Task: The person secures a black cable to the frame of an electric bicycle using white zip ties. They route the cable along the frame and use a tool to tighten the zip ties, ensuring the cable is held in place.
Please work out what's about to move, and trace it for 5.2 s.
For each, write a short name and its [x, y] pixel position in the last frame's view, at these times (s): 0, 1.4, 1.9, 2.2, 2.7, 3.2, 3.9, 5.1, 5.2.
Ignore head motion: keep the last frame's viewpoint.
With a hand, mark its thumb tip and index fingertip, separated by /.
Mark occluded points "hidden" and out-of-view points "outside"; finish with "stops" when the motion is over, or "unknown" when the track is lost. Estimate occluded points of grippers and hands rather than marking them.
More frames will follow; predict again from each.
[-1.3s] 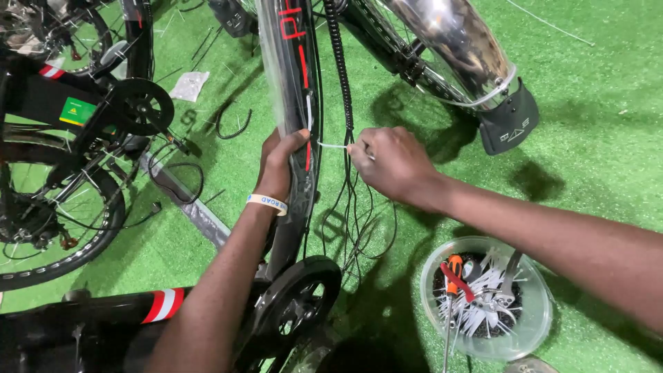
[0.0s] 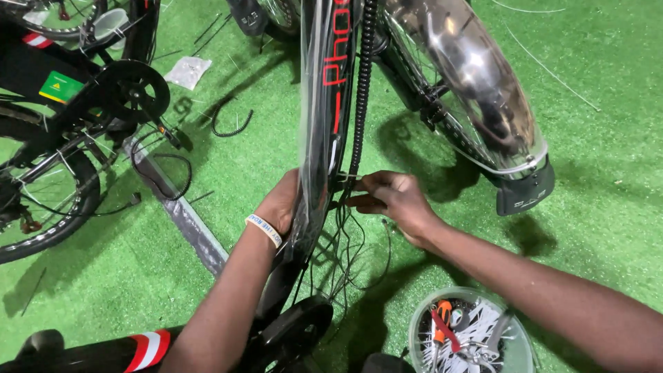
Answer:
bundle of black cables: [344, 212] [333, 214] stops
left hand: [313, 169]/[323, 173] [329, 168]/[336, 171] [335, 168]/[342, 170] [333, 166]/[342, 171] [325, 173]/[331, 177] [336, 163]/[345, 170] [320, 174]/[330, 179] [332, 171]/[341, 175] [331, 171]/[342, 175]
right hand: [366, 185]/[360, 185] [359, 162]/[359, 156] [383, 177]/[381, 168] [383, 176]/[380, 168] [382, 176]/[380, 169] [379, 174]/[376, 166] [383, 175]/[381, 167] [378, 176]/[374, 168] [377, 178]/[370, 170]

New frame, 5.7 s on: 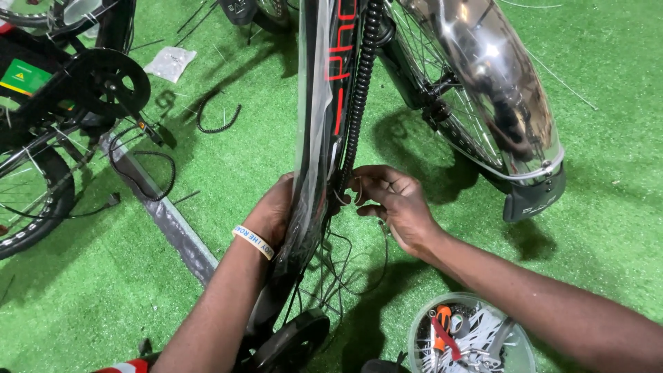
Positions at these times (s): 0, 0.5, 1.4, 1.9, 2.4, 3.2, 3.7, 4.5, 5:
white zip tie: [346, 201] [340, 196] [341, 194] [340, 189] [340, 190] [341, 191] [342, 189] [338, 193] [338, 187]
left hand: [329, 173]/[344, 177] [324, 176]/[341, 179] [320, 181]/[336, 184] [324, 175]/[342, 181] [324, 178]/[340, 183] [300, 172]/[310, 177] [315, 157]/[329, 170] [312, 158]/[332, 178] [313, 163]/[319, 183]
right hand: [362, 179]/[357, 169] [372, 183]/[375, 182] [392, 190]/[394, 199] [355, 173]/[356, 180] [356, 187]/[349, 187] [374, 179]/[356, 192] [369, 188]/[339, 179] [368, 195]/[363, 200] [365, 186]/[337, 172]

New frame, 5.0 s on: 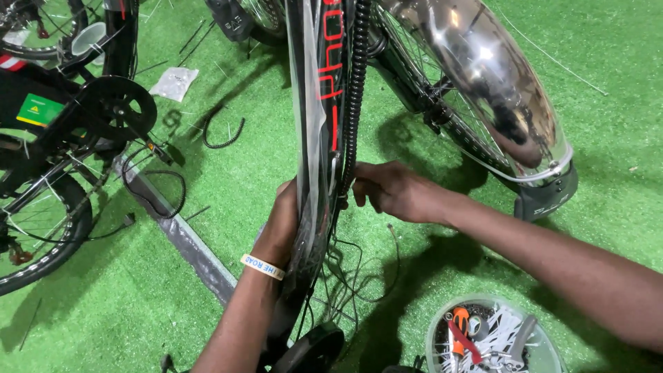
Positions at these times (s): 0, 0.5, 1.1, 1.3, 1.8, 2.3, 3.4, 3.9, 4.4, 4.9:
white zip tie: [343, 196] [342, 193] [345, 200] [345, 203] [349, 206] [352, 204] [357, 208] [370, 218] [370, 208] [370, 208]
bundle of black cables: [333, 234] [332, 237] [335, 235] [335, 239] [336, 244] [331, 257] [340, 259] [362, 236] [346, 256] [387, 260]
left hand: [316, 174]/[324, 193] [322, 177]/[336, 195] [320, 182]/[326, 199] [320, 172]/[332, 195] [353, 226]/[342, 209] [352, 225]/[347, 212] [348, 222]/[334, 214] [342, 251]/[324, 242] [334, 267]/[312, 245] [330, 255]/[320, 240]
right hand: [370, 193]/[342, 181] [362, 191]/[366, 201] [371, 199]/[353, 203] [371, 204]/[347, 207] [382, 208]/[360, 209] [367, 204]/[359, 211] [343, 224]/[339, 212] [370, 263]/[372, 251] [357, 287]/[360, 256] [413, 285]/[412, 269]

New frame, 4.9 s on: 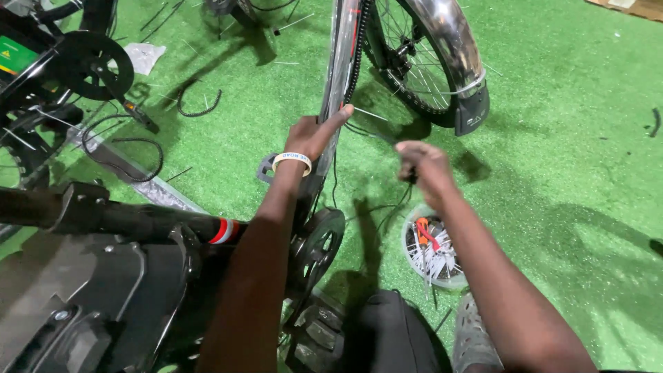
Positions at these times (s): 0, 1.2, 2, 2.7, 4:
bundle of black cables: [383, 140] [355, 161] [345, 140] [317, 160] [298, 160]
left hand: [355, 117]/[333, 134] [347, 121]/[331, 127] [362, 103]/[345, 122] [320, 167]/[305, 161] [277, 173]/[282, 152]
right hand: [402, 151]/[400, 145] [359, 167]/[370, 160] [349, 135]/[347, 139] [302, 209]/[289, 209] [329, 132]/[297, 140]

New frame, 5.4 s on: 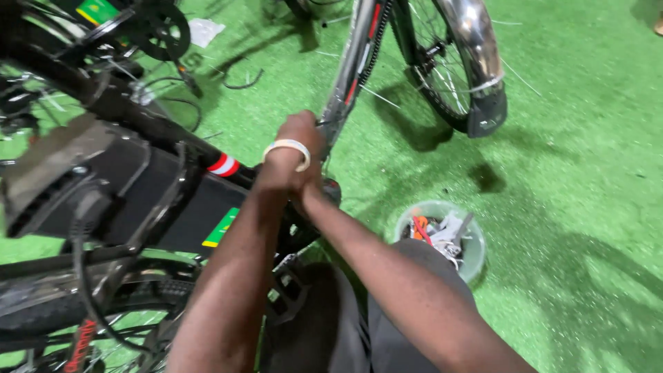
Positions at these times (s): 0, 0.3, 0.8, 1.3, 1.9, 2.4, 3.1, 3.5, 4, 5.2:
white zip tie: hidden hidden hidden hidden [340, 133] [341, 167] [324, 155] [333, 164] [325, 132] [331, 146]
bundle of black cables: [325, 124] [316, 120] [317, 125] [319, 127] [310, 134] [307, 134] [307, 135] [308, 133] [304, 127] [305, 128]
left hand: [312, 134]/[311, 133] [314, 123]/[310, 128] [315, 131]/[315, 128] [316, 140]/[309, 137] [312, 146]/[306, 140] [310, 146]/[305, 136] [313, 146]/[305, 138] [310, 140]/[302, 122] [309, 139]/[306, 114] [308, 140]/[299, 118]
right hand: [286, 161]/[288, 163] [291, 175]/[302, 174] [457, 232]/[448, 226] [479, 196]/[471, 181] [359, 133]/[359, 126] [332, 143]/[328, 141] [318, 139]/[321, 135] [319, 136]/[334, 132] [331, 129]/[338, 128] [365, 143]/[361, 145]

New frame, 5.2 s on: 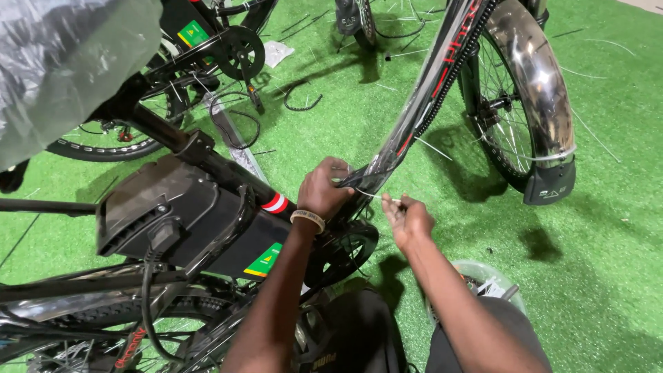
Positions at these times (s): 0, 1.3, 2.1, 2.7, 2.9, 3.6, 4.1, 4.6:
white zip tie: [373, 196] [371, 185] [369, 183] [364, 191] [365, 190] [363, 190] [359, 190] [361, 181]
left hand: [351, 193]/[347, 169] [353, 195]/[360, 170] [351, 192]/[361, 171] [350, 192]/[363, 170] [350, 191]/[362, 170] [349, 192]/[363, 170] [347, 195]/[351, 170] [351, 194]/[350, 180]
right hand: [407, 199]/[403, 200] [373, 175]/[375, 162] [371, 174]/[372, 170] [367, 179]/[368, 174] [368, 179]/[368, 174] [367, 176]/[366, 170] [361, 177]/[359, 173] [372, 181]/[369, 184]

